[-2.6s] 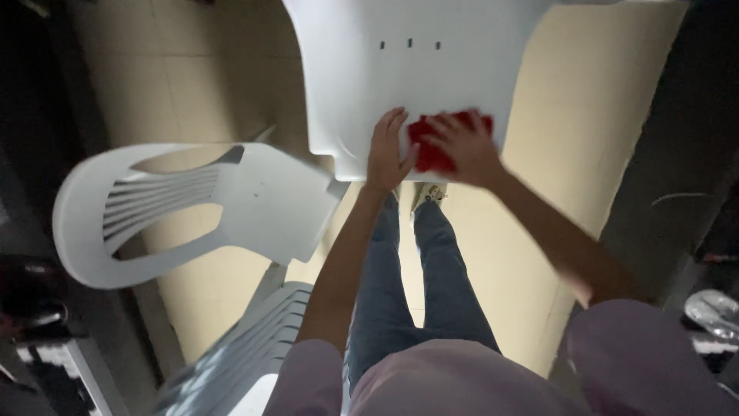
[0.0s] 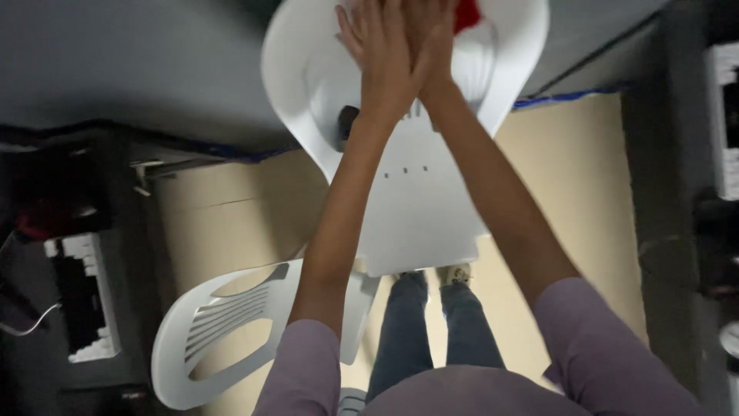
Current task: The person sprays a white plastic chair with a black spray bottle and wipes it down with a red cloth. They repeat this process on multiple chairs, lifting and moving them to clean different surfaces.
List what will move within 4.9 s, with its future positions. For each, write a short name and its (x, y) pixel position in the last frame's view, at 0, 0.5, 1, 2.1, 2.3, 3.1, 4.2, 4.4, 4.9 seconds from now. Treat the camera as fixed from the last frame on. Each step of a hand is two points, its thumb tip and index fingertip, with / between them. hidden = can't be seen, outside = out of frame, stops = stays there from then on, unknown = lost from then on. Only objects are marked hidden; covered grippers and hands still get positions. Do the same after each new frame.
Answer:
red cloth: hidden (635, 18) (578, 80) (458, 37) (515, 15) (466, 22) (492, 18) (513, 70) (467, 188)
left hand: (436, 32)/outside (532, 87)/(532, 41) (478, 101)/(472, 74) (385, 86)/(392, 70) (395, 88)/(402, 70) (394, 97)/(396, 75) (473, 49)/(459, 21) (461, 114)/(446, 99) (433, 207)/(411, 202)

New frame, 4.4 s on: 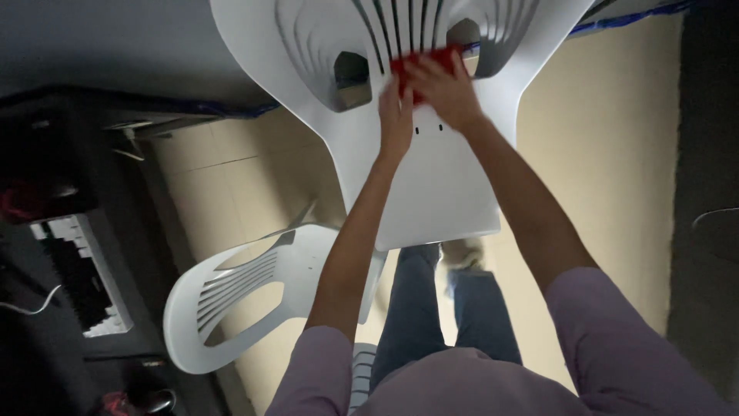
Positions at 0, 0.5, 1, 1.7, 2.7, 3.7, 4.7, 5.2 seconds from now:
red cloth: (425, 72) (400, 182) (591, 165) (579, 159) stops
white plastic chair: (420, 129) (420, 129) (420, 129) (420, 129) (318, 134) (319, 96) (310, 83) (281, 123)
left hand: (412, 90)/(396, 70) (387, 192)/(366, 185) (531, 152)/(514, 128) (571, 160)/(567, 136) (290, 192)/(261, 189) (264, 139)/(237, 136) (280, 157)/(258, 158) (256, 201)/(248, 199)
right hand: (428, 88)/(410, 73) (391, 190)/(378, 176) (533, 164)/(553, 130) (589, 167)/(627, 138) (398, 163)/(423, 145) (406, 131)/(431, 131) (403, 128)/(418, 130) (396, 159)/(410, 159)

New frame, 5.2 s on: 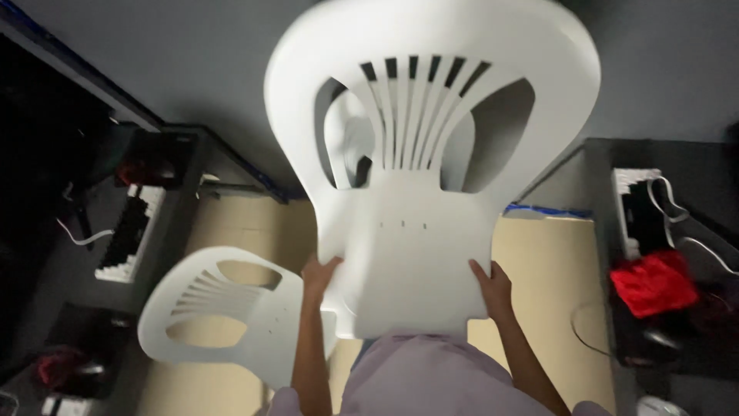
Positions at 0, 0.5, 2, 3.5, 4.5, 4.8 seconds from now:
white plastic chair: (404, 206) (330, 271) (325, 283) (254, 305) stops
left hand: (343, 260)/(329, 260) (291, 349)/(278, 346) (352, 357)/(348, 366) (309, 358)/(304, 360) (356, 323)/(355, 310) (416, 316)/(413, 298)
right hand: (473, 263)/(478, 271) (427, 289)/(436, 291) (409, 264)/(424, 259) (337, 327)/(339, 312) (385, 314)/(389, 300) (437, 312)/(443, 297)

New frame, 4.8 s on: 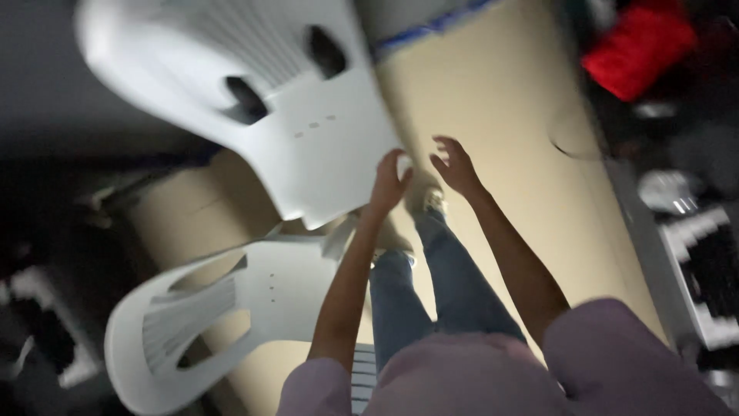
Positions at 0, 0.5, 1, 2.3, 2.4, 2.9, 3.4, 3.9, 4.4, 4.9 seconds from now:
red cloth: (637, 49) (637, 49) (644, 38) (356, 78) (356, 66) (335, 75) (316, 54) (318, 60) (340, 93) (336, 124)
left hand: (410, 168)/(402, 149) (539, 102)/(540, 77) (592, 69)/(584, 50) (331, 127)/(319, 104) (333, 130)/(319, 105) (349, 131)/(328, 104) (352, 133)/(330, 105) (347, 130)/(321, 102) (345, 139)/(317, 113) (348, 150)/(323, 124)
right hand: (433, 156)/(436, 137) (572, 94)/(586, 77) (599, 85)/(625, 69) (342, 122)/(341, 91) (344, 110)/(338, 80) (339, 122)/(327, 89) (333, 86)/(332, 55) (330, 85)/(330, 57) (358, 122)/(351, 94) (346, 159)/(340, 140)

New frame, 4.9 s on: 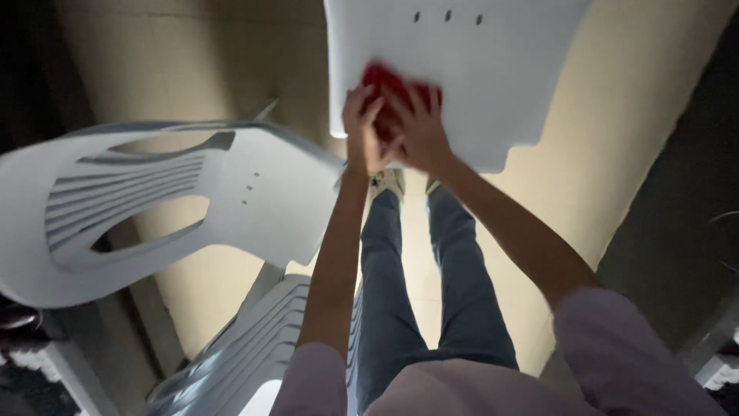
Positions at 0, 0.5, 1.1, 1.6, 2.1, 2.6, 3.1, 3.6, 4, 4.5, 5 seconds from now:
red cloth: (395, 99) (442, 11) (467, 37) outside outside outside outside outside outside outside outside
left hand: (403, 134)/(379, 100) (415, 134)/(399, 104) (427, 119)/(410, 89) (446, 40)/(451, 19) outside outside outside outside outside outside outside
right hand: (391, 133)/(388, 107) (452, 41)/(452, 9) (457, 77)/(448, 46) outside outside outside outside outside outside outside outside

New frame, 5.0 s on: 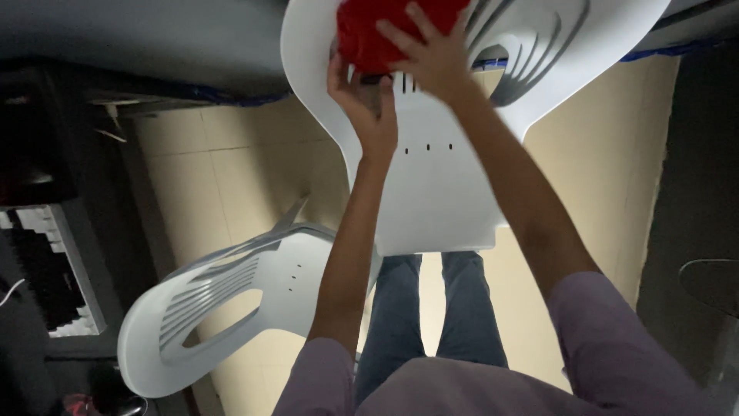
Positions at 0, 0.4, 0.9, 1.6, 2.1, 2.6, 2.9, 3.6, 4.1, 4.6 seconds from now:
red cloth: (393, 30) (426, 23) (428, 90) (452, 55) (435, 130) (489, 196) (539, 208) (581, 233) (609, 238) (605, 235)
left hand: (388, 78)/(343, 53) (399, 85)/(367, 51) (426, 123)/(410, 100) (464, 100)/(440, 68) (439, 152)/(429, 138) (448, 192)/(448, 185) (491, 199)/(505, 198) (533, 239)/(540, 218) (520, 206)/(539, 203) (556, 209)/(550, 192)
right hand: (412, 58)/(404, 50) (416, 68)/(419, 71) (447, 111)/(431, 109) (462, 83)/(462, 47) (448, 150)/(440, 135) (514, 195)/(499, 183) (570, 219)/(557, 200) (631, 274)/(658, 238) (708, 255)/(717, 234) (699, 243)/(714, 229)

